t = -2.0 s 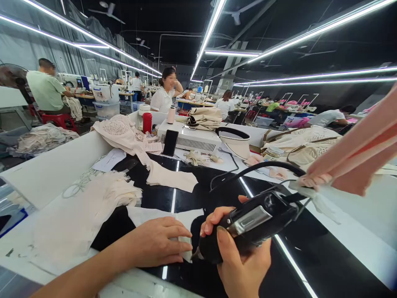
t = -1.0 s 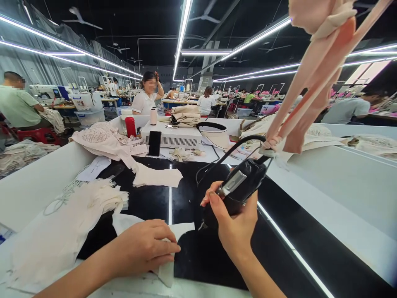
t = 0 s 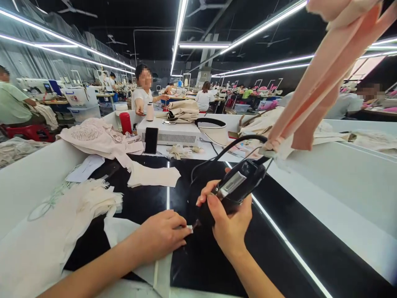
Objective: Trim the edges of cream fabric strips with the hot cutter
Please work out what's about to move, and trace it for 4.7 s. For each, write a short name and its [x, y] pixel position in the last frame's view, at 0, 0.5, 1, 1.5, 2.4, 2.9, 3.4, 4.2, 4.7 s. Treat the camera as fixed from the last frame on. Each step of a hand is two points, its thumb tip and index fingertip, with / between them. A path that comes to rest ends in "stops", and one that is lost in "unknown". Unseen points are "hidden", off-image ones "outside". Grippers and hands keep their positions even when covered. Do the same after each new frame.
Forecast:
black handheld hot cutter: [234, 187] [236, 189] [237, 186] [236, 186] [237, 192] [240, 195] [239, 193] [221, 189] [230, 190]
cream fabric piece: [149, 252] [148, 257] [151, 260] [151, 259] [151, 260] [153, 258] stops
left hand: [186, 243]/[192, 234] [182, 242]/[190, 235] [182, 243]/[191, 237] [183, 242]/[191, 236] [183, 243]/[191, 235] [180, 238]/[181, 240] stops
right hand: [208, 192]/[220, 188] [205, 191]/[221, 189] [208, 188]/[223, 182] [208, 187]/[224, 183] [208, 193]/[221, 187] [210, 195]/[224, 192] [209, 193]/[224, 192] [197, 189]/[214, 172] [205, 188]/[222, 172]

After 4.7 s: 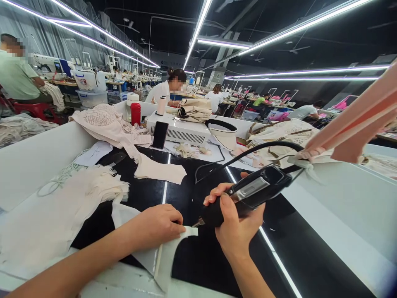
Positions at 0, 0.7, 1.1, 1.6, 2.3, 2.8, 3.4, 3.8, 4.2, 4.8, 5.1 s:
black handheld hot cutter: [247, 194] [247, 201] [256, 201] [252, 199] [261, 214] [262, 222] [262, 221] [245, 205] [241, 199] [232, 195] [231, 189]
cream fabric piece: [155, 247] [155, 247] [155, 245] [154, 243] [151, 221] stops
left hand: [180, 232]/[181, 233] [182, 232]/[181, 234] [182, 232]/[181, 233] [177, 231]/[184, 228] [159, 235]/[175, 238] [162, 235]/[173, 240] [182, 277]/[187, 242] [183, 279]/[187, 242] [183, 281]/[188, 243] [179, 280]/[186, 246] [178, 280]/[187, 246]
right hand: [220, 188]/[239, 175] [218, 196]/[237, 180] [226, 195]/[246, 181] [223, 195]/[243, 180] [223, 208]/[241, 206] [220, 215]/[240, 216] [221, 215]/[241, 214] [214, 199]/[231, 197] [211, 195]/[225, 194] [202, 192]/[215, 193] [201, 188]/[215, 188]

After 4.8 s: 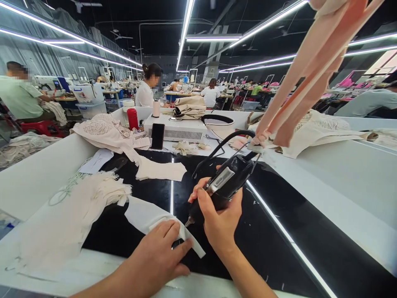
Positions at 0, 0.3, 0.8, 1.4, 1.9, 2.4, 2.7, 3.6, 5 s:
black handheld hot cutter: [223, 184] [222, 178] [218, 176] [217, 175] [214, 176] [211, 176] [214, 176] [255, 205] [251, 206]
cream fabric piece: [158, 219] [157, 219] [157, 219] [157, 219] [157, 219] [157, 219] [157, 219] [163, 233] [159, 234]
left hand: [187, 273]/[191, 239] [186, 274]/[191, 240] [191, 277]/[192, 239] [191, 275]/[192, 239] [191, 275]/[192, 239] [191, 270]/[192, 239] [190, 270]/[192, 239] [167, 224]/[172, 226] [183, 250]/[191, 245]
right hand: [196, 184]/[209, 183] [195, 181]/[209, 179] [191, 178]/[205, 175] [192, 176]/[205, 173] [188, 179]/[202, 176] [188, 178]/[203, 173] [189, 177]/[204, 174] [216, 204]/[234, 196] [212, 206]/[232, 202]

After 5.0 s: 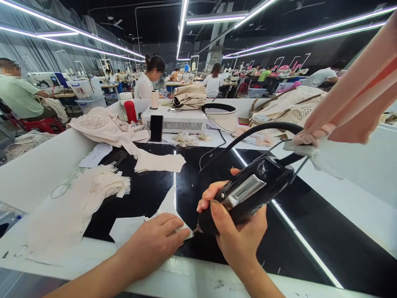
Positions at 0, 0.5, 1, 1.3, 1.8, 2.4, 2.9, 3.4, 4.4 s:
black handheld hot cutter: [247, 194] [239, 181] [229, 179] [224, 174] [225, 180] [226, 184] [228, 183] [229, 185] [214, 173]
cream fabric piece: [158, 223] [156, 224] [156, 223] [156, 222] [158, 227] [164, 244] [165, 243] stops
left hand: [181, 238]/[190, 233] [180, 237]/[190, 234] [175, 236]/[190, 232] [175, 236]/[190, 232] [181, 251]/[187, 232] [172, 233]/[178, 223] [170, 236]/[178, 224] [174, 249]/[183, 228] [177, 248]/[183, 229]
right hand: [207, 194]/[228, 190] [205, 183]/[223, 176] [200, 182]/[215, 173] [195, 178]/[210, 172] [193, 183]/[210, 174] [195, 185]/[212, 177] [196, 188]/[213, 181] [196, 187]/[217, 168] [187, 176]/[201, 173]

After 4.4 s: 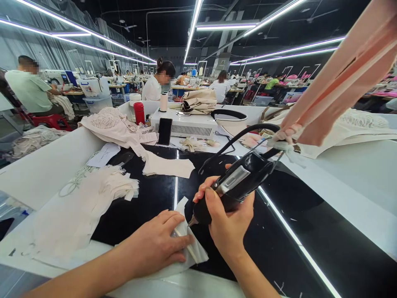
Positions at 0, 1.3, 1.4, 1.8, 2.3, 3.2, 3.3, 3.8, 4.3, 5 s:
black handheld hot cutter: [234, 185] [231, 185] [226, 181] [217, 175] [214, 170] [282, 167] stops
cream fabric piece: [175, 255] [170, 259] [169, 258] [170, 256] [172, 256] [186, 242] [187, 242] [188, 240] [164, 215] [165, 164]
left hand: [186, 260]/[193, 240] [175, 235]/[182, 229] [174, 234]/[183, 229] [176, 235]/[184, 229] [176, 235]/[185, 229] [190, 223]/[189, 225] [190, 209]/[189, 213] [184, 198]/[177, 193] [158, 196]/[156, 188] [150, 168]/[153, 169]
right hand: [204, 186]/[219, 184] [207, 185]/[229, 168] [204, 183]/[225, 167] [202, 179]/[217, 174] [195, 175]/[211, 172] [227, 215]/[225, 204] [217, 210]/[212, 196] [180, 205]/[179, 213] [166, 207]/[169, 212] [187, 164]/[180, 162]

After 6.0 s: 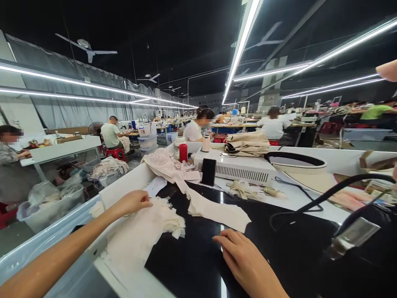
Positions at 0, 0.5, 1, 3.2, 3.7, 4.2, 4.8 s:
black handheld hot cutter: [360, 244] [360, 244] [360, 244] [360, 244] [360, 244] [360, 244] [339, 238]
cream fabric piece: [140, 232] [140, 233] [145, 240] outside outside outside outside
left hand: [151, 204]/[147, 205] [146, 208]/[144, 207] [167, 220]/[168, 227] [232, 265]/[234, 274] outside outside outside
right hand: [224, 243]/[212, 240] [213, 258]/[199, 263] [195, 240]/[189, 237] outside unknown

